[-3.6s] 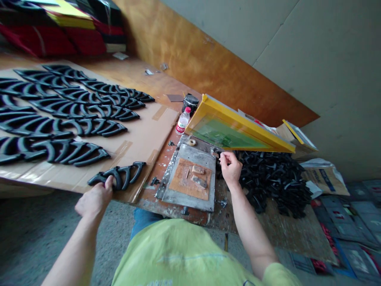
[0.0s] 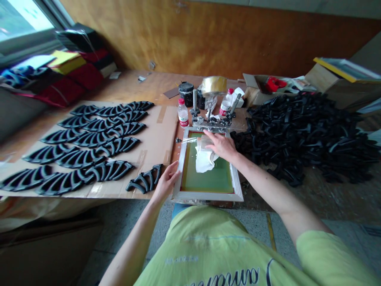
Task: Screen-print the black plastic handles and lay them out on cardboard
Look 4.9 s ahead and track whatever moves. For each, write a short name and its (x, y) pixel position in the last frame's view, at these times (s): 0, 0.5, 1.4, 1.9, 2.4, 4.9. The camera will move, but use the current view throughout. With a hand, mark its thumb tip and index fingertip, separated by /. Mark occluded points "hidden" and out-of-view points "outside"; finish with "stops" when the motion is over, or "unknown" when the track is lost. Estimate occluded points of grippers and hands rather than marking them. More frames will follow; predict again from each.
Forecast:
yellow-edged printing screen: (213, 140) (224, 106) (209, 110) stops
ink squeegee: (207, 144) hidden hidden hidden hidden (211, 109)
nested bunch of black handles: (148, 179) (148, 179) (148, 179) (148, 179) (150, 176) (161, 109)
black plastic handle: hidden (210, 164) (129, 193) (129, 190) (130, 186) hidden
right hand: (208, 145)/(206, 133) (221, 157)/(223, 158) (205, 177)/(204, 174) (208, 179)/(207, 177) (214, 177)/(213, 176) (245, 173)/(241, 173)

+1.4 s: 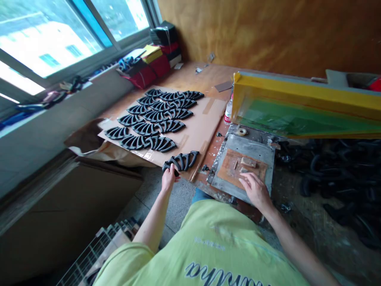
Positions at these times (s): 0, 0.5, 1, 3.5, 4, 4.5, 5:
nested bunch of black handles: (185, 161) (185, 161) (187, 159) (210, 101) stops
left hand: (174, 164)/(177, 170) (171, 161)/(176, 172) (175, 159)/(170, 165) unknown
right hand: (240, 179)/(239, 176) (243, 182)/(241, 180) (251, 183)/(248, 181) (291, 194)/(285, 193) outside (364, 208)/(372, 214) (315, 199)/(320, 197)

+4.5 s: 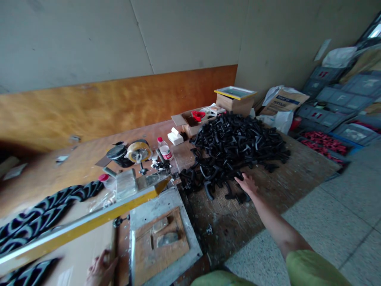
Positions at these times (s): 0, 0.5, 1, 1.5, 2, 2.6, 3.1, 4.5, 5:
yellow-edged printing screen: (95, 216) (95, 216) (95, 216) (95, 216) (122, 262) (154, 237) (153, 238) (130, 183) (130, 183)
ink squeegee: (126, 184) (126, 184) (126, 184) (126, 184) (126, 184) (141, 246) (144, 260) hidden hidden
roll of clear packing tape: (138, 152) (138, 152) (138, 152) (138, 152) (123, 155) (108, 170) stops
black plastic handle: hidden (219, 193) (187, 219) (146, 246) hidden hidden hidden outside outside
black plastic handle: hidden hidden hidden hidden hidden hidden hidden (206, 195) (157, 239)
right hand: (236, 177)/(241, 174) (220, 196)/(222, 190) (187, 215)/(190, 210) (158, 238)/(152, 237) (179, 206)/(177, 201) (155, 236)/(154, 239) (156, 246)/(152, 249) (204, 194)/(205, 195) (163, 237)/(157, 237)

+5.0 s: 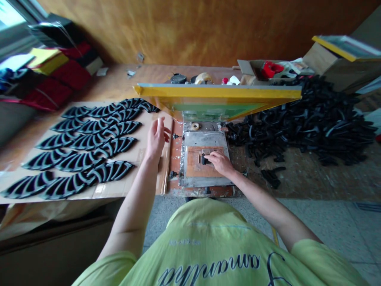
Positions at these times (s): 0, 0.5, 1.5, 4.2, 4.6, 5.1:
yellow-edged printing screen: (214, 101) (208, 157) stops
ink squeegee: hidden (206, 131) (204, 163) (206, 134) (205, 155) (205, 165)
black plastic handle: (206, 159) hidden hidden (146, 163) stops
left hand: (160, 120)/(167, 125) (175, 156)/(179, 155) (182, 165)/(182, 161) (179, 161)/(178, 155) (182, 164)/(180, 158) (183, 163)/(181, 159)

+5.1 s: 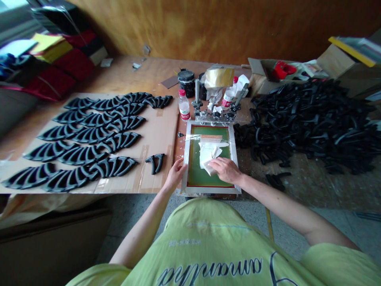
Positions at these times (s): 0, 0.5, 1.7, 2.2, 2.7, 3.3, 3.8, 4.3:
yellow-edged printing screen: (211, 157) (217, 153) (242, 105) (242, 105) (217, 155) (211, 157) (210, 158) (231, 126)
ink squeegee: (210, 167) (215, 123) (215, 123) (215, 123) (215, 123) (212, 167) (214, 154) (215, 107)
black plastic handle: hidden hidden hidden (210, 160) hidden hidden hidden (140, 175)
left hand: (188, 164)/(186, 159) (176, 141)/(184, 144) unknown
right hand: (214, 167)/(208, 167) (249, 119)/(248, 116) (252, 155)/(254, 155) (217, 159)/(210, 157) (240, 142)/(235, 140) (218, 165)/(213, 167) (210, 159)/(206, 155) (234, 142)/(235, 143)

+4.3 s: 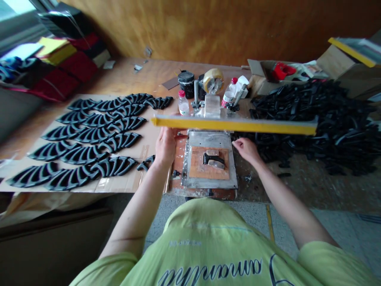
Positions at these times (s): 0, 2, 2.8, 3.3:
yellow-edged printing screen: (229, 126) (214, 156) (210, 156) (212, 159)
ink squeegee: (213, 106) (213, 106) (211, 156) (213, 135)
left hand: (164, 115)/(179, 118) (176, 150)/(183, 149) (186, 166)/(184, 159) (184, 161)/(183, 155)
right hand: (233, 142)/(234, 143) (238, 143)/(234, 141) (217, 160)/(212, 161) (219, 137)/(218, 122)

